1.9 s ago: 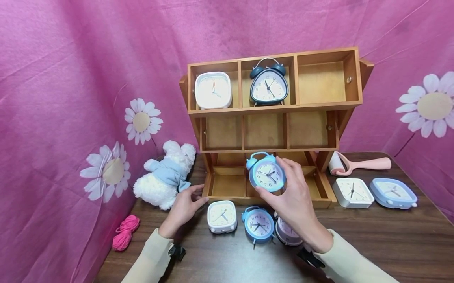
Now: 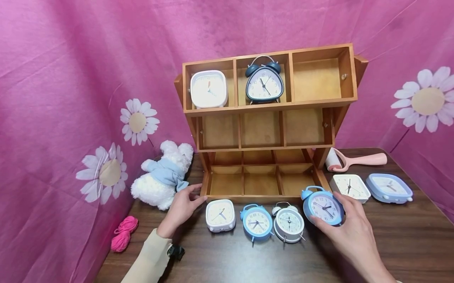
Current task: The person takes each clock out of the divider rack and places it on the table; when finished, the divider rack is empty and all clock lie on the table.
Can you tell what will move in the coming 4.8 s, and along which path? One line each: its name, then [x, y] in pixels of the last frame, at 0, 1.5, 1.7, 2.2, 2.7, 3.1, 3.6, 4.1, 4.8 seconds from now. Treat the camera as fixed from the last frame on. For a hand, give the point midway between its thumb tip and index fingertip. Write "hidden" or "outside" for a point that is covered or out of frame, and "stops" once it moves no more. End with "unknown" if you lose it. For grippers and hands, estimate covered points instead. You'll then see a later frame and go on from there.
large light blue twin-bell alarm clock: [323, 208] [324, 224] stops
right hand: [331, 208] [331, 222] [330, 222] [331, 220] [329, 214] [322, 206] [318, 180] [308, 153] [291, 113]

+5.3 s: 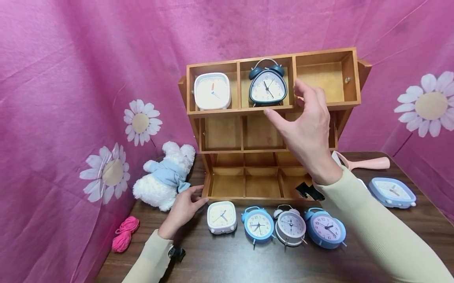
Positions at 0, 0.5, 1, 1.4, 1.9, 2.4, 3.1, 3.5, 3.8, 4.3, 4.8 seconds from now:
dark teal triangular alarm clock: [267, 88] [267, 88] [267, 88] [266, 89] [266, 89] [269, 86] [276, 83] [282, 87] [288, 96] [295, 109] [304, 124]
right hand: [286, 94] [278, 83] [272, 83] [268, 85] [268, 85] [271, 82] [278, 80] [283, 84] [288, 93] [296, 108] [306, 123]

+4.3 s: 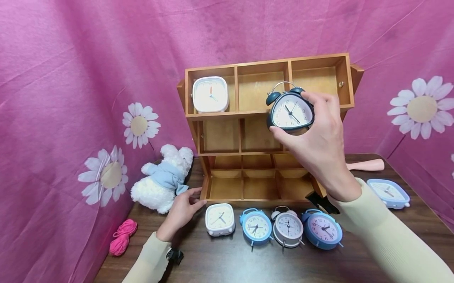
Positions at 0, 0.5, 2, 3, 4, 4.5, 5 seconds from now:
dark teal triangular alarm clock: [291, 112] [300, 127] [338, 167] [365, 204] [369, 226] stops
right hand: [292, 111] [302, 126] [343, 167] [372, 203] [375, 225] stops

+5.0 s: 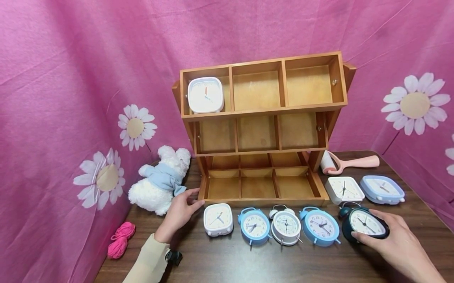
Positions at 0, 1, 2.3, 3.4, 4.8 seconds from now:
right hand: [372, 223] [373, 208] [308, 157] [244, 107] [204, 86]

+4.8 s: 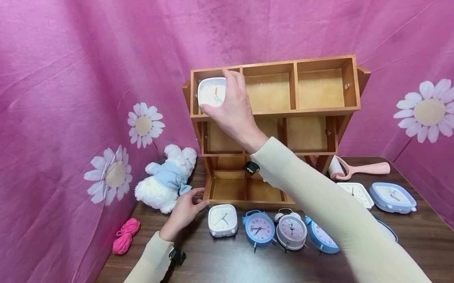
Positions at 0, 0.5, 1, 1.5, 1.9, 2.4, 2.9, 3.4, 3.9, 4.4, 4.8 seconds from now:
white rounded square clock with orange hand: [215, 95] [215, 95] [214, 95] [214, 95] [213, 89] [219, 91] [229, 100] [241, 110] [259, 129] [280, 143] [297, 155]
right hand: [214, 86] [211, 87] [211, 87] [213, 87] [212, 82] [218, 84] [229, 94] [240, 105] [260, 125] [281, 138] [299, 151]

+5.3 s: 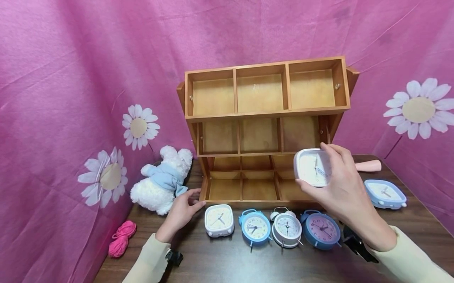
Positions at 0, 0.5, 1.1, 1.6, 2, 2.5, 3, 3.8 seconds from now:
white rounded square clock with orange hand: [314, 168] [337, 178] [378, 198] [404, 218] [412, 225] [406, 229] [404, 232] [407, 233]
right hand: [317, 165] [342, 175] [385, 194] [409, 212] [416, 214] [411, 224] [408, 225] [409, 221]

